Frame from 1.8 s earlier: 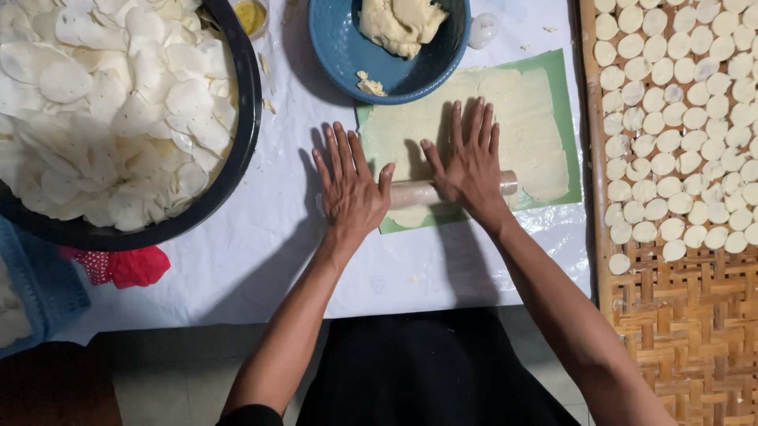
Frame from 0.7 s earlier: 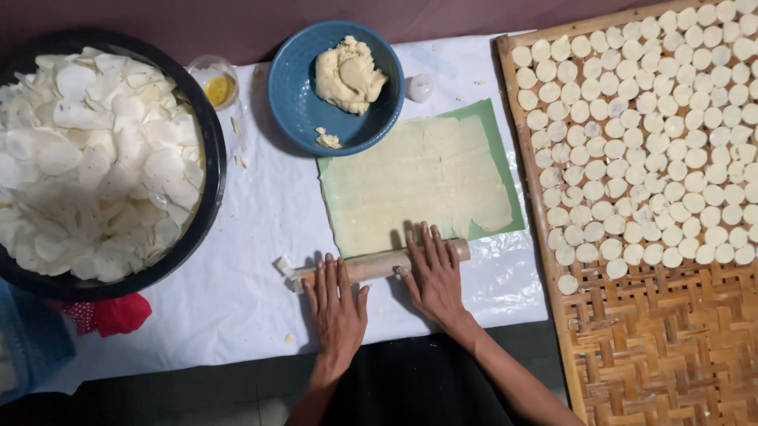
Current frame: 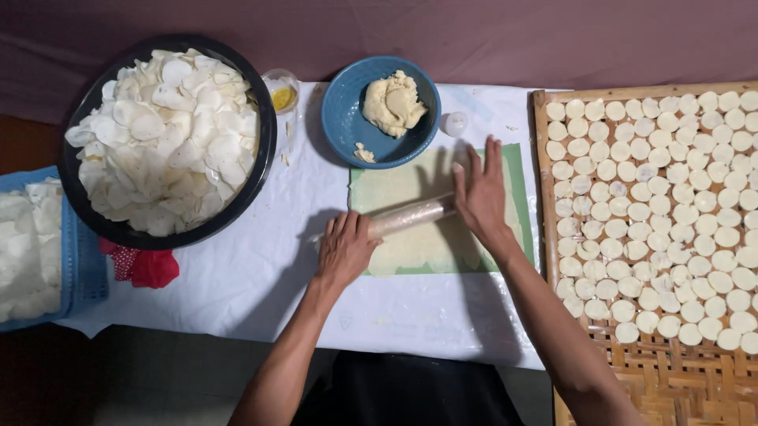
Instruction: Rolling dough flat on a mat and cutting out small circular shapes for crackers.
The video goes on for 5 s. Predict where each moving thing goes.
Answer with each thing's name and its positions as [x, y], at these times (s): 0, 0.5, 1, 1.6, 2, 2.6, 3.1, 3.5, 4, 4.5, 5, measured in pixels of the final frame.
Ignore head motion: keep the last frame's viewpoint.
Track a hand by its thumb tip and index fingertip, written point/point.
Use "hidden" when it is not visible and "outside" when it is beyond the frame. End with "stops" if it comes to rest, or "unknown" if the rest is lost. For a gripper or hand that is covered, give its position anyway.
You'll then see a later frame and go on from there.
plastic-wrapped wooden rolling pin: [397, 220] [406, 247] [415, 236] [284, 231] stops
small round translucent cutter: [455, 123] [455, 123] [455, 123] [476, 201] [393, 249] [363, 262] [365, 228] [354, 231] [354, 204] [346, 204] [352, 179]
green mat with flat dough sheet: [438, 209] [438, 209] [438, 209] [438, 209] [438, 209] [414, 202] [416, 205] [417, 202] [418, 205] [416, 201] [423, 206]
left hand: [375, 245]/[365, 225] [388, 256]/[373, 229] [395, 255]/[386, 230] [344, 254]/[337, 249] [366, 262]/[369, 265] [367, 264]/[368, 275] [366, 262]/[368, 273] [368, 264]/[368, 274] [368, 263]/[368, 272] [366, 262]/[367, 273] [372, 269]/[371, 277]
right hand: [453, 168]/[467, 147] [431, 236]/[442, 201] [461, 117]/[477, 85] [497, 184]/[494, 185] [406, 253]/[412, 227] [375, 257]/[387, 234] [377, 229]/[392, 210] [377, 231]/[381, 209] [365, 203]/[382, 187] [358, 205]/[374, 183] [361, 181]/[382, 167]

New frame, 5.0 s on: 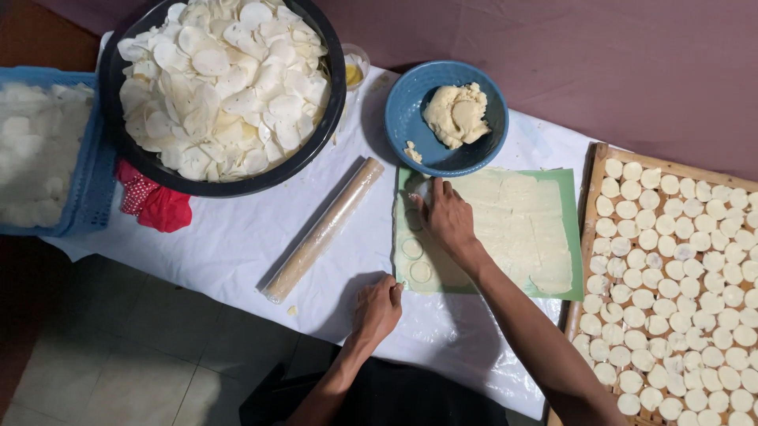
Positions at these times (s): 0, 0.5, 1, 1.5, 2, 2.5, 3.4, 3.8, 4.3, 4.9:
small round translucent cutter: [424, 189] [414, 194] [428, 189] [423, 188] [436, 266] [432, 265] [428, 244] [428, 222] [441, 215] [449, 207]
left hand: [400, 287]/[396, 295] [400, 289]/[396, 299] [395, 306]/[391, 316] [392, 305]/[388, 313] [390, 292]/[388, 303] [389, 288]/[392, 303] [395, 293]/[393, 301] stops
right hand: [413, 196]/[434, 188] [409, 200]/[429, 185] [422, 195]/[439, 183] [415, 194]/[436, 180] [426, 274]/[444, 256] [435, 275]/[442, 254] [422, 248]/[438, 239] [422, 227]/[442, 211] [436, 217]/[452, 210] [442, 210]/[460, 202]

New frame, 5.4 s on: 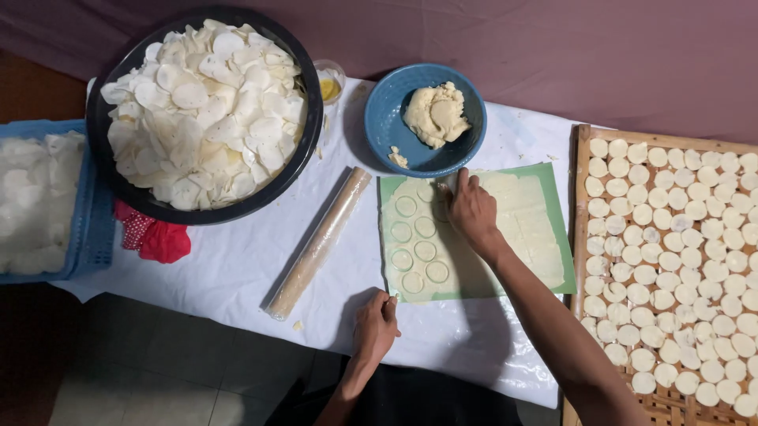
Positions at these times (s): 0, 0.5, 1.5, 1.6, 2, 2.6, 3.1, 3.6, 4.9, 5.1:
small round translucent cutter: [452, 185] [452, 182] [462, 271] [461, 271] [449, 250] [462, 234] [447, 231] [485, 225] [484, 200] [480, 199]
right hand: [444, 185]/[464, 175] [445, 187]/[466, 170] [455, 278]/[472, 261] [458, 280]/[471, 264] [445, 255]/[462, 238] [457, 239]/[470, 221] [444, 240]/[455, 218] [479, 231]/[490, 219] [481, 204]/[491, 187] [478, 203]/[487, 190]

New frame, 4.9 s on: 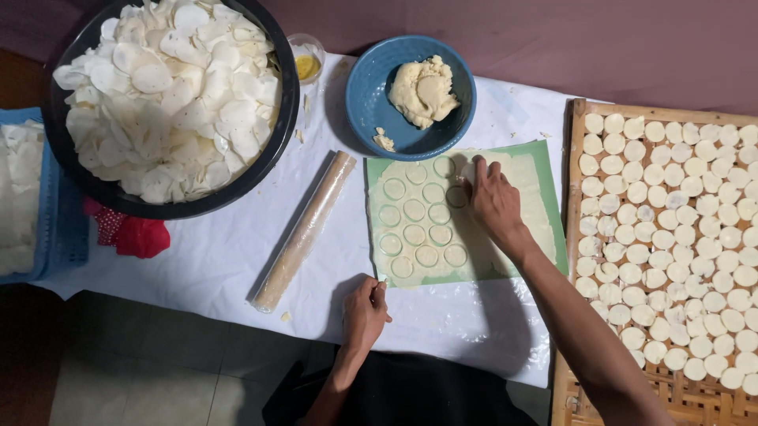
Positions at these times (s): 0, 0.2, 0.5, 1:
small round translucent cutter: [470, 173] [466, 173] [465, 168] [465, 219]
right hand: [467, 178]/[477, 159] [463, 177]/[474, 162] [462, 176]/[476, 159] [460, 225]/[473, 207]

